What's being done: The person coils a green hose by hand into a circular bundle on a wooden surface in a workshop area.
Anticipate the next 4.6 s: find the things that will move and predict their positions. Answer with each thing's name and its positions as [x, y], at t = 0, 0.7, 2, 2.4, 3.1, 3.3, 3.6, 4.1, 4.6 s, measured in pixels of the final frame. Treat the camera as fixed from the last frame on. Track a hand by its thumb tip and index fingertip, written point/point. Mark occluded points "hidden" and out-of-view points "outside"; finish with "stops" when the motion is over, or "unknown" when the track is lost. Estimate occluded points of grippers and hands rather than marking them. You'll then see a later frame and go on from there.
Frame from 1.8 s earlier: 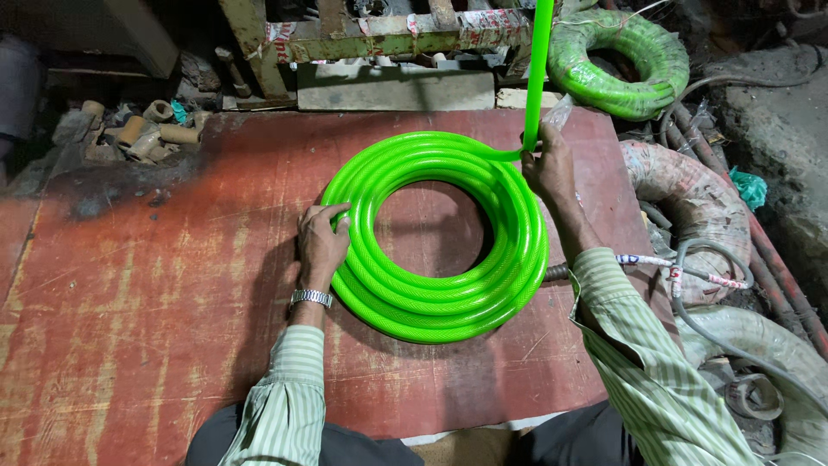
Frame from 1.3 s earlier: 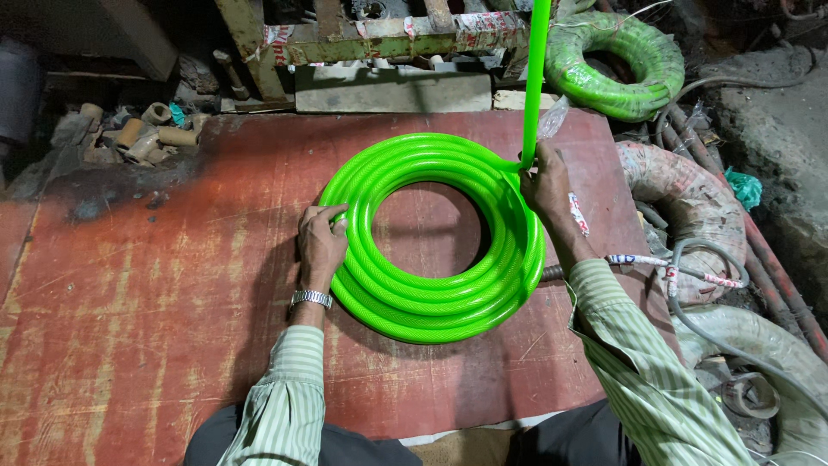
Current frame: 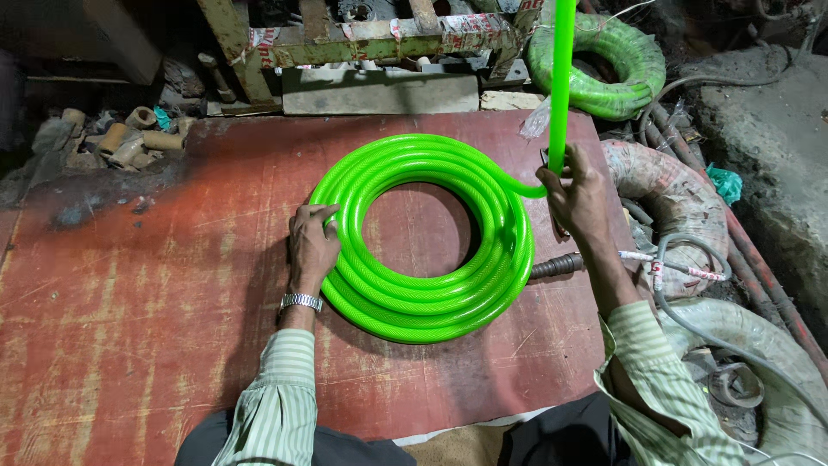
bright green hose coil: [419, 237] [420, 237] [429, 238] [445, 242] [443, 242] [440, 242] [436, 241] stops
left hand: [332, 224]/[338, 207] [336, 225]/[334, 207] [421, 192]/[417, 182] [485, 58]/[433, 37] [399, 121]/[386, 99] [390, 137]/[383, 119] [384, 165]/[376, 146] [405, 206]/[394, 181] [399, 234]/[394, 211]
right hand: [538, 170]/[556, 146] [531, 215]/[548, 189] [512, 257]/[510, 237] [519, 264]/[511, 246] [535, 250]/[526, 236] [532, 242]/[536, 229] [513, 244]/[533, 226] [517, 256]/[530, 230] [516, 260]/[531, 232]

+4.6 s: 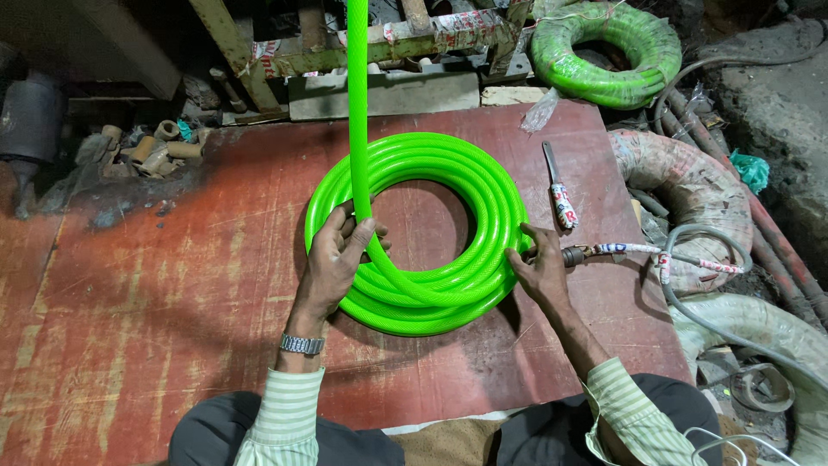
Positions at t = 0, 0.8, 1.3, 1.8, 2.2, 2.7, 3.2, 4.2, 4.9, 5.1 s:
bright green hose coil: [417, 233] [415, 234] [415, 234] [413, 235] [412, 234] [414, 232] [415, 231] [407, 230] [398, 231] [396, 231]
left hand: [372, 223]/[371, 202] [371, 252]/[366, 241] [336, 226]/[342, 240] [307, 231]/[313, 221] [312, 236]/[313, 229] [315, 235]/[304, 225] [314, 237]/[305, 227] [318, 224]/[315, 194] [314, 226]/[309, 194] [316, 226]/[307, 193]
right hand: [509, 252]/[524, 224] [509, 251]/[525, 225] [496, 257]/[510, 234] [467, 310]/[460, 301] [466, 310]/[460, 304] [438, 321]/[427, 309] [430, 323]/[416, 316] [385, 298]/[388, 293] [480, 2]/[483, 9] outside

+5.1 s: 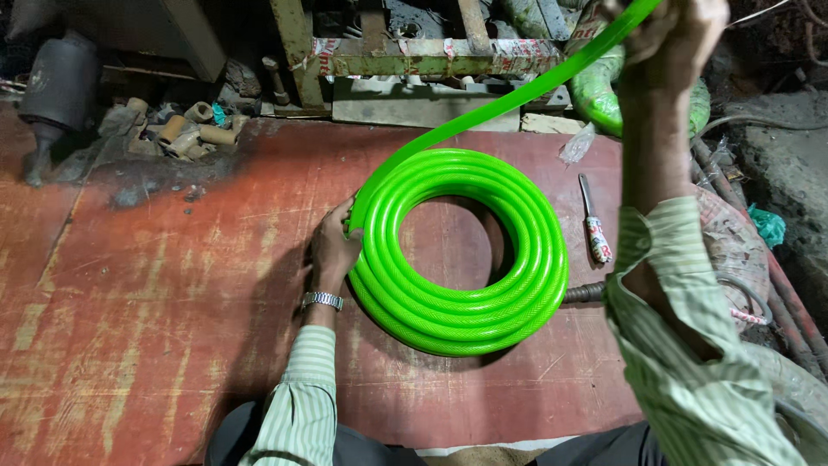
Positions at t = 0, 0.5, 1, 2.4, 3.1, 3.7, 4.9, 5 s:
left hand: [358, 232]/[351, 198] [359, 230]/[353, 201] [359, 228]/[362, 210] [362, 229]/[366, 211] [362, 229]/[366, 211] [359, 227]/[365, 208] [365, 241]/[368, 215] [364, 241]/[368, 215]
right hand: outside outside [577, 65]/[594, 40] [560, 147]/[569, 129] [556, 174]/[563, 161] [555, 194]/[563, 181] [595, 205]/[613, 186] [588, 212]/[607, 190]

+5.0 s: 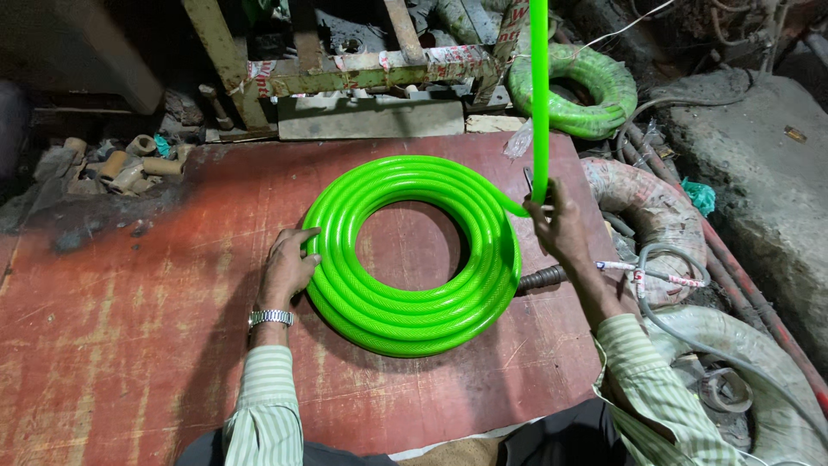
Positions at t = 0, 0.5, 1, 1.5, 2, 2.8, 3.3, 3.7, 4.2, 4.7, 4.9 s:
bright green hose coil: [411, 255] [413, 256] [416, 260] [430, 263] [433, 263] [426, 264] stops
left hand: [318, 256]/[319, 230] [325, 252]/[322, 233] [387, 210]/[388, 198] [505, 70]/[447, 59] [445, 138]/[430, 113] [420, 190]/[407, 168] [408, 220]/[399, 202] [420, 249]/[412, 236] [442, 276]/[432, 260] [422, 300]/[416, 272] [419, 307]/[420, 284]
right hand: [526, 204]/[540, 181] [522, 237]/[534, 209] [519, 268]/[528, 233] [519, 271]/[514, 248] [523, 271]/[516, 245] [521, 278]/[521, 253] [521, 284]/[518, 256] [512, 263]/[519, 254] [521, 271]/[530, 249] [523, 267]/[533, 247] [533, 258]/[544, 237]

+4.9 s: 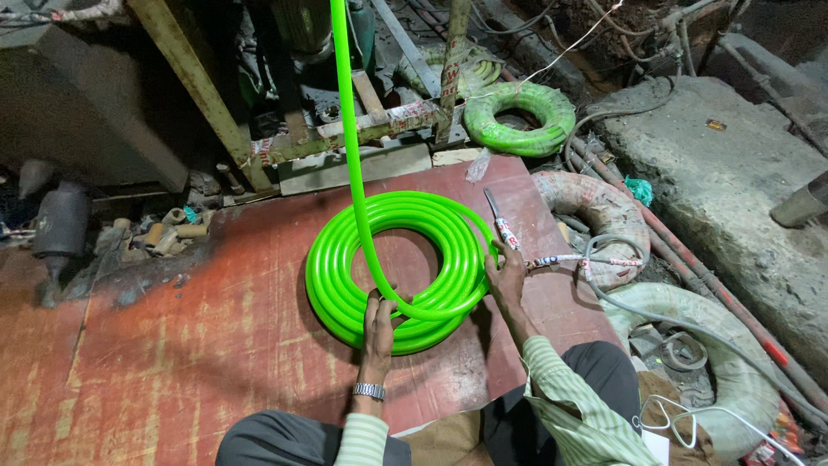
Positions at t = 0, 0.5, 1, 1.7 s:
left hand: [394, 302]/[395, 287] [380, 293]/[386, 299] [373, 311]/[370, 302] [342, 294]/[328, 274]
right hand: [488, 257]/[494, 239] [477, 267]/[483, 251] [480, 270]/[486, 254] [465, 298]/[485, 277]

